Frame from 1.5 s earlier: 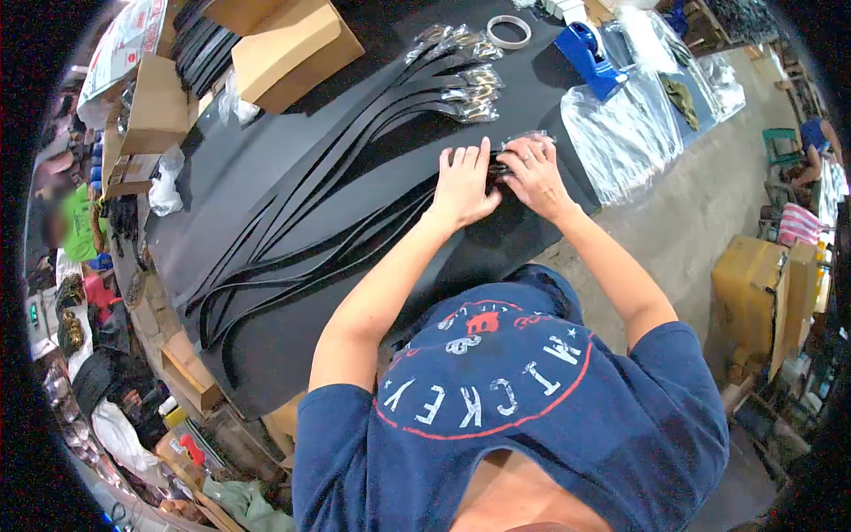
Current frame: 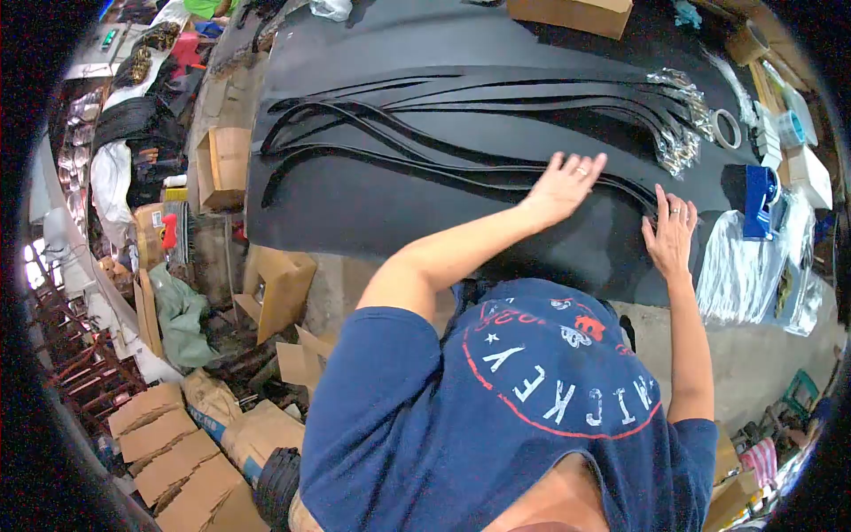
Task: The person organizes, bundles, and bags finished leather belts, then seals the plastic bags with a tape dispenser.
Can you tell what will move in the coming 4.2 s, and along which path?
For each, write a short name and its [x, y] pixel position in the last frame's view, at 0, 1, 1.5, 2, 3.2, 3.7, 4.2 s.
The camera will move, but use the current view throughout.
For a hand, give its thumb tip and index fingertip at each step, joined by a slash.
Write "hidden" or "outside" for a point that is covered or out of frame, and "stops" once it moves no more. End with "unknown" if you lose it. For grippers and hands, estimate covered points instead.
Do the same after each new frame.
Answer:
bundle of black belts: [485, 178] [463, 164] [489, 164] [569, 171] [530, 158] [600, 173] [608, 176]
small bunch of black belts: [492, 109] [492, 109] [492, 109] [488, 105] [493, 130] [493, 123] [490, 119]
left hand: [589, 192]/[602, 157] [283, 197]/[278, 192] [421, 85]/[424, 59] [654, 126]/[671, 113] [664, 176]/[674, 166] [670, 165]/[670, 158] [668, 165]/[673, 160]
right hand: [647, 217]/[661, 184] [664, 215]/[675, 202] [647, 208]/[658, 195] [647, 211]/[658, 197] [648, 212]/[661, 195] stops

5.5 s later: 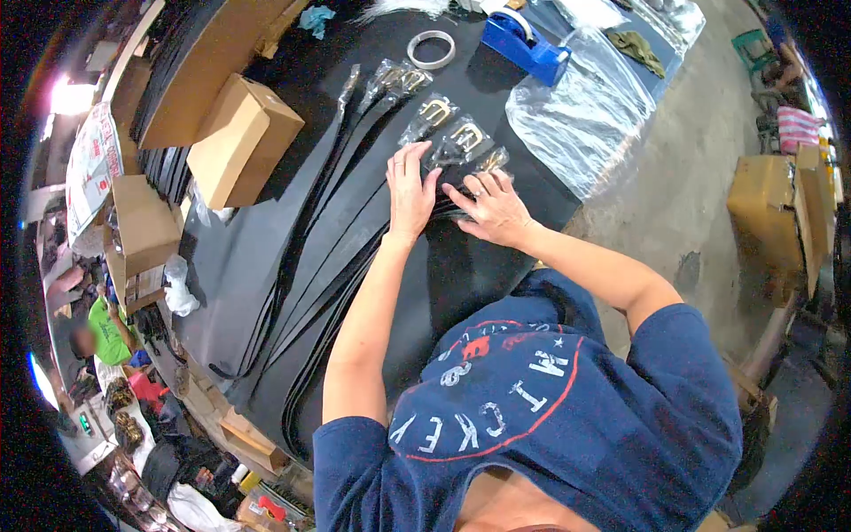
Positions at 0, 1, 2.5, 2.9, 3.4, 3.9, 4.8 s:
bundle of black belts: [356, 277] [351, 269] [349, 295] [345, 296] [405, 230] [363, 270] [372, 254]
black belt with wrapped buckle: [339, 239] [339, 239] [339, 239] [339, 239] [338, 227] [318, 241] hidden
left hand: [434, 170]/[431, 149] [430, 177]/[440, 164] [447, 158]/[441, 143] [445, 165]/[447, 152] [425, 139]/[417, 125] [435, 172]/[440, 157] [375, 273]/[344, 250]
right hand: [460, 222]/[449, 188] [460, 221]/[457, 192] [459, 204]/[454, 179] [461, 204]/[447, 179] [460, 209]/[451, 168] [460, 204]/[444, 167] [454, 207]/[441, 161]

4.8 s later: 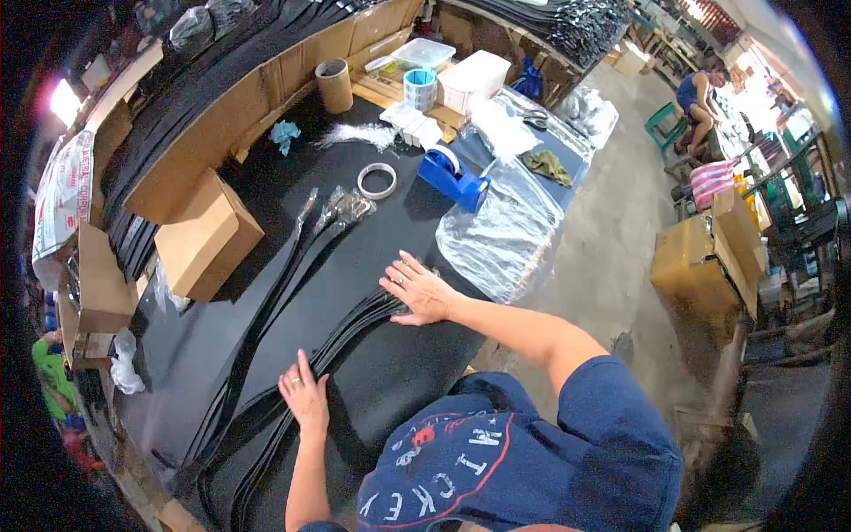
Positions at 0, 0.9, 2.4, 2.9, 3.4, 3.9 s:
bundle of black belts: [323, 359] [293, 434] [294, 447] [285, 447] [285, 432] [285, 438]
crumpled clear plastic bag: hidden hidden hidden [164, 402] [164, 402] [249, 283]
left hand: [324, 378]/[297, 354] [241, 496]/[230, 495] [274, 490]/[253, 482] [258, 500]/[224, 486] [274, 442]/[241, 425] [270, 290]/[243, 269]
right hand: [394, 319]/[383, 279] [400, 307]/[382, 280] [409, 292]/[391, 267] [403, 301]/[384, 275] [398, 312]/[381, 282] [401, 313]/[384, 280]

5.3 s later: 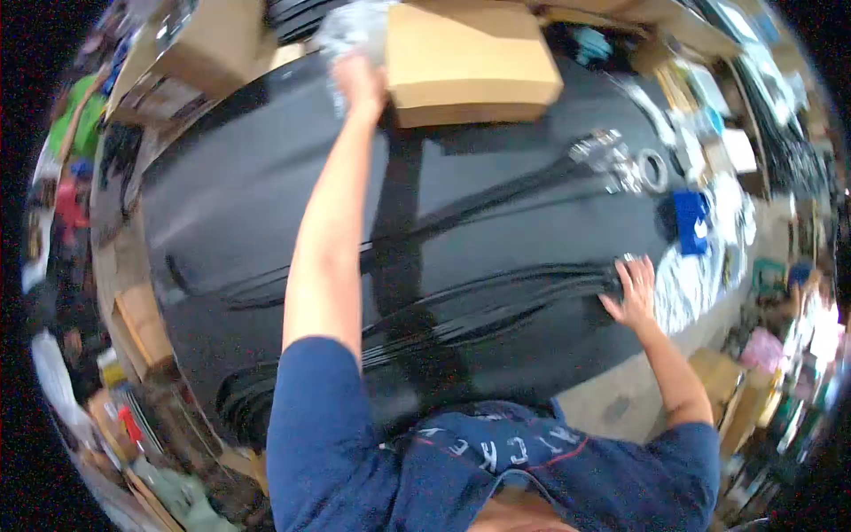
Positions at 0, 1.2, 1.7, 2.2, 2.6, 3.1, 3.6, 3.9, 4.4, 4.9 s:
bundle of black belts: [425, 332] [525, 322] [530, 334] [533, 323] [535, 307] [533, 309] [534, 308] [493, 334] [464, 340] [441, 317]
black belt with wrapped buckle: hidden [501, 243] [515, 262] [534, 262] [531, 262] [529, 262] [530, 263] [502, 257] [484, 255] [462, 239]
left hand: [369, 65]/[362, 63] [612, 238]/[617, 228] [604, 254]/[607, 248] [539, 392]/[534, 392] [554, 396]/[545, 397] [529, 406]/[521, 405] [531, 412]/[523, 411] [518, 437]/[509, 437] [483, 472]/[476, 473] [491, 229]/[474, 224]

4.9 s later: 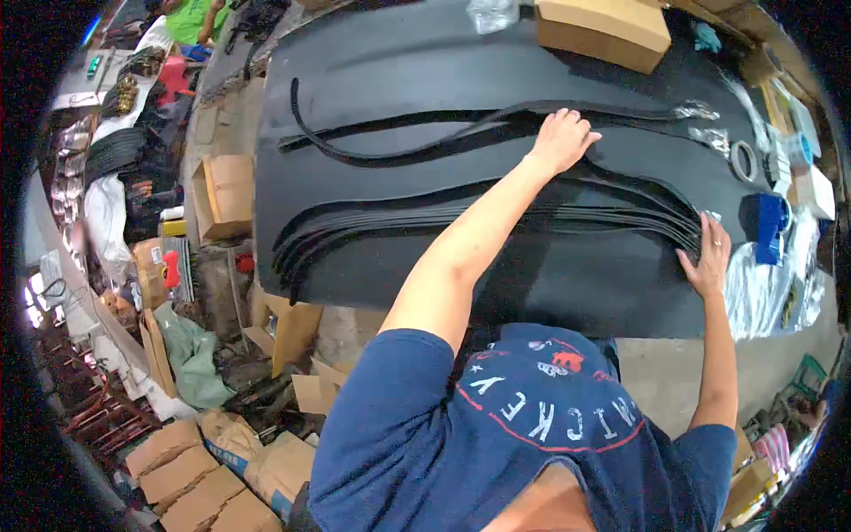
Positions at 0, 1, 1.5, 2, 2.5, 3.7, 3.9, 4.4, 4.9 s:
bundle of black belts: [525, 217] [518, 207] [563, 212] [590, 218] [596, 211] [630, 211] [635, 208] [617, 216] [596, 211]
black belt with wrapped buckle: [565, 144] [526, 171] [566, 173] [596, 185] [590, 180] hidden hidden hidden hidden
black belt with wrapped buckle: [485, 124] [485, 124] [485, 124] [485, 124] [485, 124] [497, 127] [495, 140] [526, 164] [513, 168]
left hand: [593, 139]/[579, 135] [477, 135]/[476, 127] [681, 206]/[688, 205] [688, 210]/[692, 208] [688, 215]/[689, 210] [681, 165]/[680, 162] [681, 180]/[685, 168] [697, 198]/[703, 199] [683, 204]/[694, 206]

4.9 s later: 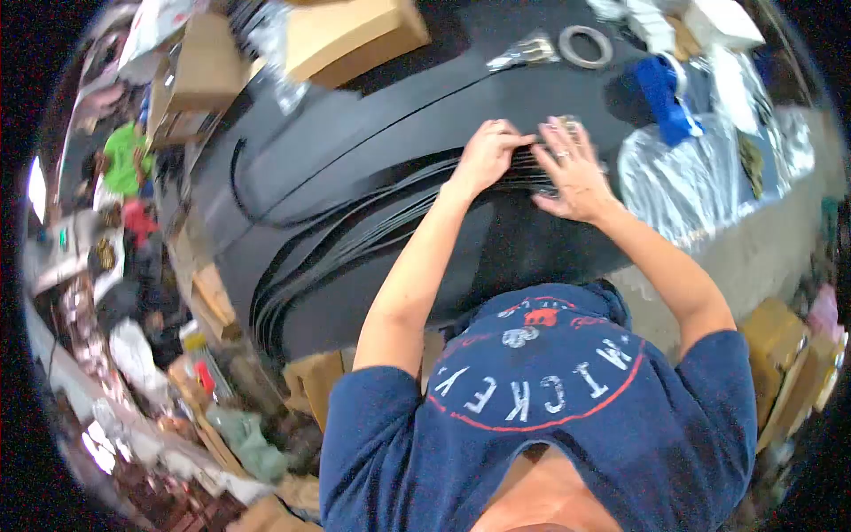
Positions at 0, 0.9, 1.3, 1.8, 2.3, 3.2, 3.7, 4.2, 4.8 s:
bundle of black belts: [406, 213] [370, 234] [344, 246] [384, 216] [381, 212] [400, 208] [394, 213] [387, 221] [360, 232]
black belt with wrapped buckle: [372, 197] [350, 211] [329, 217] hidden hidden hidden hidden hidden hidden
black belt with wrapped buckle: [359, 146] [359, 146] [359, 146] [359, 146] [354, 147] [372, 167] [370, 166] [369, 179] hidden
left hand: [512, 145]/[529, 138] [275, 266]/[270, 258] [240, 299]/[239, 286] [369, 130]/[361, 108] [525, 81]/[508, 67] [524, 136]/[529, 120] [523, 149]/[524, 130] [485, 199]/[454, 147] [357, 254]/[330, 231]
right hand: [540, 196]/[537, 144] [541, 187]/[532, 140] [544, 186]/[532, 140] [537, 196]/[532, 136] [537, 197]/[538, 134] [539, 198]/[535, 137] [541, 194]/[522, 127] stops

